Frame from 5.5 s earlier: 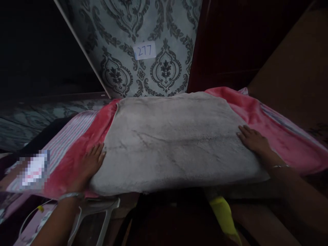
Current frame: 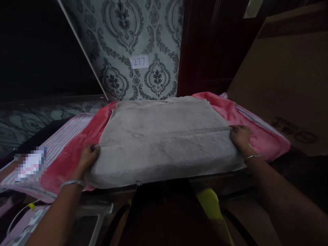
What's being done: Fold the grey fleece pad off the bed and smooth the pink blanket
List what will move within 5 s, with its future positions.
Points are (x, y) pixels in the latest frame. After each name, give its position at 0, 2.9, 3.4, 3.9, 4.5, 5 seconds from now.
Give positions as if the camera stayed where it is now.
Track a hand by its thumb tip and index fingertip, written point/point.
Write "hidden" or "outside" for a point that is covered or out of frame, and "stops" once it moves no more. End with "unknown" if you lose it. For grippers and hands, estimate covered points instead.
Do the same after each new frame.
grey fleece pad: (164, 138) (165, 143) (168, 144) (166, 138) (165, 137) (160, 136)
left hand: (99, 148)/(98, 148) (133, 116)/(131, 113) (111, 125)/(112, 122) (119, 133)/(122, 133) (142, 142)/(143, 142) (113, 145)/(114, 146)
right hand: (231, 129)/(228, 127) (186, 112)/(187, 110) unknown

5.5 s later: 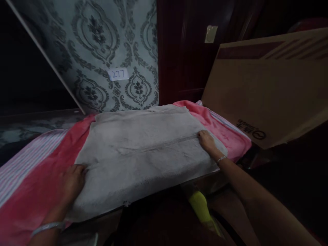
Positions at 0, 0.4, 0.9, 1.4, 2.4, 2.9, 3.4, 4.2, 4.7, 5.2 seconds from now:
grey fleece pad: (146, 148) (145, 150) (145, 162) (144, 137) (147, 138) (147, 144) (152, 142) (151, 145) (152, 146) (149, 147)
left hand: (84, 169)/(88, 171) (73, 172)/(73, 174) unknown
right hand: (198, 136)/(196, 137) (204, 134)/(202, 134) (246, 123)/(245, 119) (205, 87)/(204, 87) (206, 130)/(206, 131) (211, 138)/(213, 138) (219, 132)/(217, 134) (212, 137)/(214, 137) (217, 139)/(218, 140) (217, 139)/(219, 140)

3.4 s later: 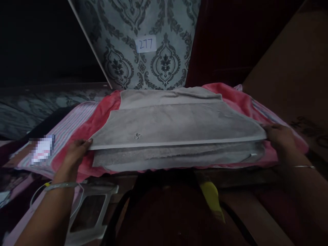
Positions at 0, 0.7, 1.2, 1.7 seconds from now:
grey fleece pad: (173, 124) (171, 127) (172, 128) (168, 128)
left hand: (94, 140)/(91, 144) (99, 145)/(96, 151) (99, 149)/(97, 155) (95, 147)/(94, 152)
right hand: (259, 126)/(255, 128) (247, 130)/(250, 131) (253, 134)/(254, 135) (252, 134)/(254, 135)

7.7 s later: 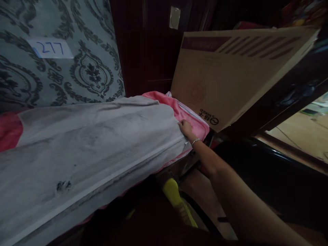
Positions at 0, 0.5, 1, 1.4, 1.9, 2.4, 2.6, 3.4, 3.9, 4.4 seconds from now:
grey fleece pad: (110, 145) (111, 145) (115, 149) (116, 150) (116, 152) (114, 151) (116, 151) (117, 152) (115, 152) (112, 154)
right hand: (180, 120)/(179, 121) (181, 124)/(181, 125) (181, 127)/(182, 127) (162, 129)/(160, 128) (121, 173)/(116, 173) (108, 147)/(102, 148) (101, 138)/(95, 138) (93, 130)/(93, 131) (54, 144)/(60, 144) (31, 156)/(38, 151)

